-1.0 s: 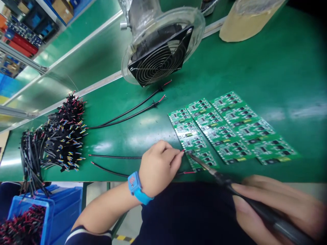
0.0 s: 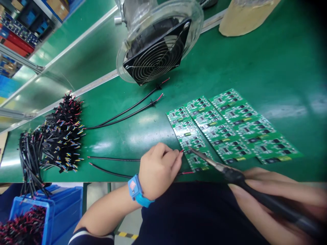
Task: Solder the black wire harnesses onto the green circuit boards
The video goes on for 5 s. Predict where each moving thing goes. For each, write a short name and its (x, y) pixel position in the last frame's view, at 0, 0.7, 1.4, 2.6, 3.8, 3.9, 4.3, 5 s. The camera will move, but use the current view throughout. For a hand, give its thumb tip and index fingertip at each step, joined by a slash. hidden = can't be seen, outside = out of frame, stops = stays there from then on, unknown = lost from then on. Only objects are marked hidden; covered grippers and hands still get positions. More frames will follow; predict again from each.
soldering iron: (250, 191) (256, 199) (260, 192) (248, 178) (239, 176) (239, 176) (236, 179) (244, 171)
black cable with red lead: (134, 160) (125, 144) (123, 149) (111, 160) stops
black cable with red lead: (128, 117) (128, 117) (128, 117) (125, 138) (128, 136) (128, 136) (127, 138) (128, 140)
left hand: (180, 155)/(178, 155) (180, 158)/(176, 157) (180, 158)/(176, 160) (171, 139)/(173, 140) (173, 140)/(172, 139) (173, 141)/(173, 138) (171, 143)/(173, 140) (170, 142)/(172, 141)
right hand: (229, 184)/(239, 183) (228, 187)/(233, 189) (237, 182)/(249, 186) (216, 166)/(222, 162) (213, 165)/(220, 164) (213, 166)/(221, 163) (206, 164)/(212, 164) (221, 159)/(231, 162)

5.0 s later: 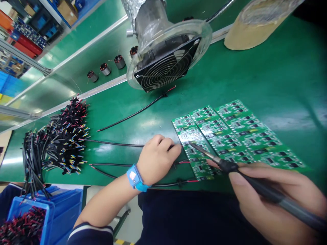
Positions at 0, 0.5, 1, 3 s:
soldering iron: (253, 183) (281, 147) (275, 147) (232, 165)
black cable with red lead: (134, 145) (132, 153) (150, 151) (150, 151)
black cable with red lead: (138, 112) (138, 112) (131, 118) (128, 134)
left hand: (175, 149)/(177, 148) (177, 153)/(178, 147) (171, 94)/(168, 98) (172, 131)/(171, 134)
right hand: (228, 169)/(239, 174) (243, 138)/(257, 140) (241, 135)/(246, 135) (203, 152)/(210, 154)

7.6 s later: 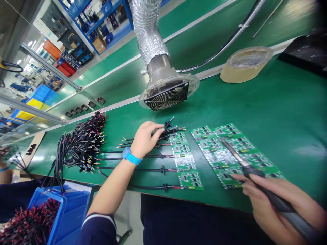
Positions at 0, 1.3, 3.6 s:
soldering iron: (266, 189) (286, 215) hidden
black cable with multicolored leads: (163, 131) (155, 134) (155, 134)
left hand: (165, 131)/(166, 128) (198, 180)/(199, 185) (196, 178)/(199, 183)
right hand: (241, 184)/(244, 178) (263, 203)/(265, 206) unknown

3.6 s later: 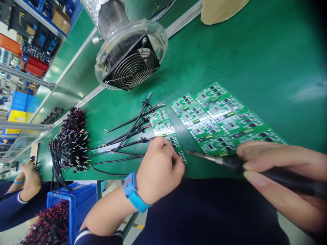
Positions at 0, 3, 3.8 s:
black cable with multicolored leads: (120, 160) (108, 163) (108, 163)
black cable with multicolored leads: (134, 125) (141, 96) (126, 146)
left hand: (178, 157)/(180, 163) (142, 96)/(143, 99) (172, 143)/(173, 148)

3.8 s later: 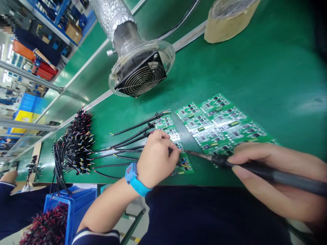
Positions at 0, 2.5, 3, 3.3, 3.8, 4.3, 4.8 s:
soldering iron: (255, 169) (253, 159) (251, 159) (250, 159) (251, 143) (253, 142) (249, 149)
black cable with multicolored leads: (132, 150) (130, 149) (129, 149) (129, 150) (129, 150) (125, 156) (125, 156)
black cable with multicolored leads: (130, 139) (130, 139) (130, 139) (130, 139) (130, 139) (122, 144) (133, 142)
left hand: (177, 149)/(179, 153) (176, 146)/(175, 154) (175, 145)/(174, 154) (174, 145)/(174, 154) (177, 146)/(175, 153) (158, 121)/(155, 122) (176, 134)/(176, 137)
right hand: (234, 162)/(231, 161) (233, 156)/(230, 152) unknown

